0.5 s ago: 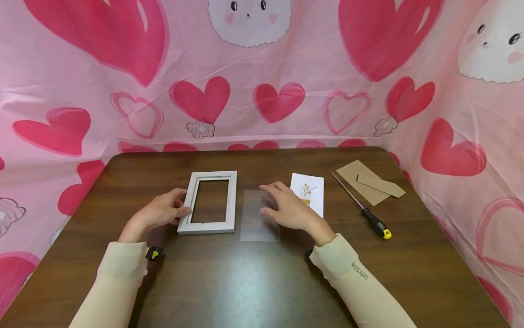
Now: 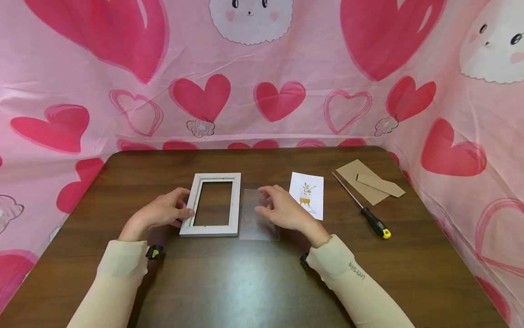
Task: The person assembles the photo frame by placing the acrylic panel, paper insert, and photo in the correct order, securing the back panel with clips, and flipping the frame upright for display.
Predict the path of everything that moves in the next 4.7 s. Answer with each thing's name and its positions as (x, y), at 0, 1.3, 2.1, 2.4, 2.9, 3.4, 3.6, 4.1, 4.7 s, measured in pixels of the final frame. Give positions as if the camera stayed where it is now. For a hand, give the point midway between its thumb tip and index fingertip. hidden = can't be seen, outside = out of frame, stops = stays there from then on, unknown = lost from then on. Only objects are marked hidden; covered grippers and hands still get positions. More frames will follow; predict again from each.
white photo frame: (213, 204) (228, 206) (235, 206) stops
clear acrylic panel: (260, 214) (274, 213) (279, 214) stops
white photo card with deer drawing: (307, 195) (307, 195) (307, 195) (307, 195) (307, 195) (307, 195) (307, 195) (312, 190) (317, 190)
left hand: (190, 205) (204, 208) (212, 208) stops
right hand: (256, 202) (248, 207) (255, 208) (255, 207) (280, 196) (278, 202) (280, 202) (281, 201) (284, 199)

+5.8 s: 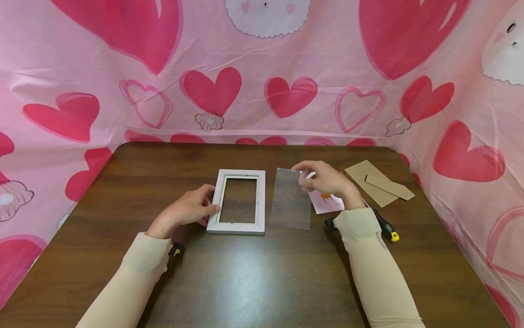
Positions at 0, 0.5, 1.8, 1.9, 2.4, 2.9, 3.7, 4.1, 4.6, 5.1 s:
clear acrylic panel: (292, 198) (290, 194) (242, 190) (242, 190) (240, 195) stops
right hand: (297, 178) (296, 172) (248, 166) (246, 167) (243, 172) (241, 174) (242, 175) stops

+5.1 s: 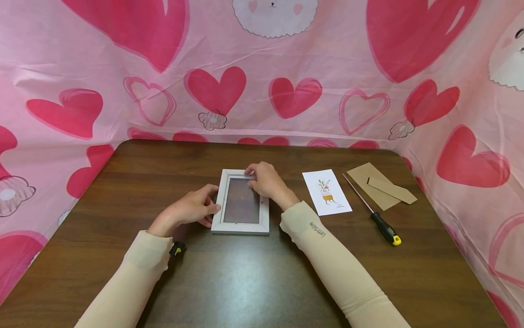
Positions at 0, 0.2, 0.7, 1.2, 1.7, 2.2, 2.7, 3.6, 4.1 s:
right hand: (246, 179) (246, 179) (247, 180) (247, 181) (248, 180) (277, 168) (315, 178) (316, 193) (317, 195)

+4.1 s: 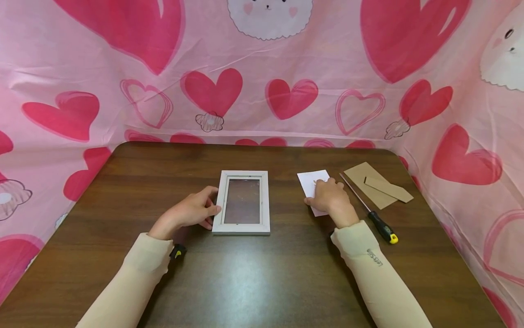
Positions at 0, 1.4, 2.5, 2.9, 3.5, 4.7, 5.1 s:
white photo card with deer drawing: (322, 192) (321, 185) (292, 170) (285, 170) (276, 169) (248, 192) (246, 194)
right hand: (314, 195) (316, 186) (309, 169) (301, 171) (290, 176) (261, 189) (259, 191)

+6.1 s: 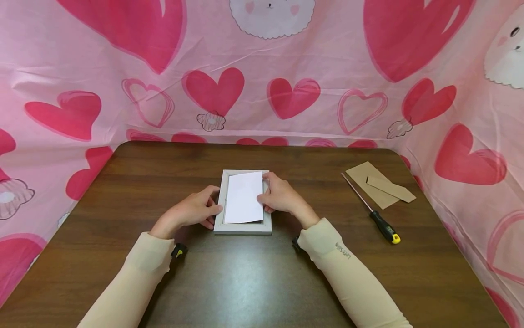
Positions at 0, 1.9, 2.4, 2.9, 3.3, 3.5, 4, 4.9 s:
right hand: (259, 188) (258, 196) (258, 196) (262, 187) (286, 169) (296, 166) (339, 156) (392, 176)

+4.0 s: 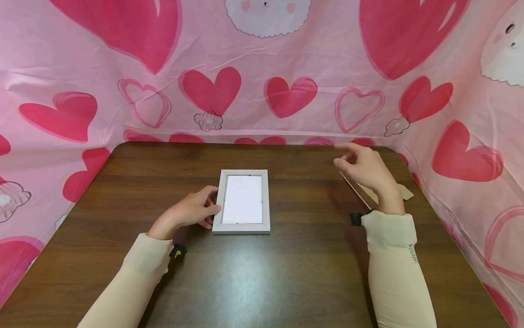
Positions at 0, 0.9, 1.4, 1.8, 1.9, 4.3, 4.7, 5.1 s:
brown cardboard back panel with stand: (371, 190) (371, 190) (374, 183) (373, 183) (374, 183) (384, 182) stops
right hand: (337, 154) (390, 174) (392, 182) (392, 187) (393, 187) (402, 188) (405, 184) (407, 182)

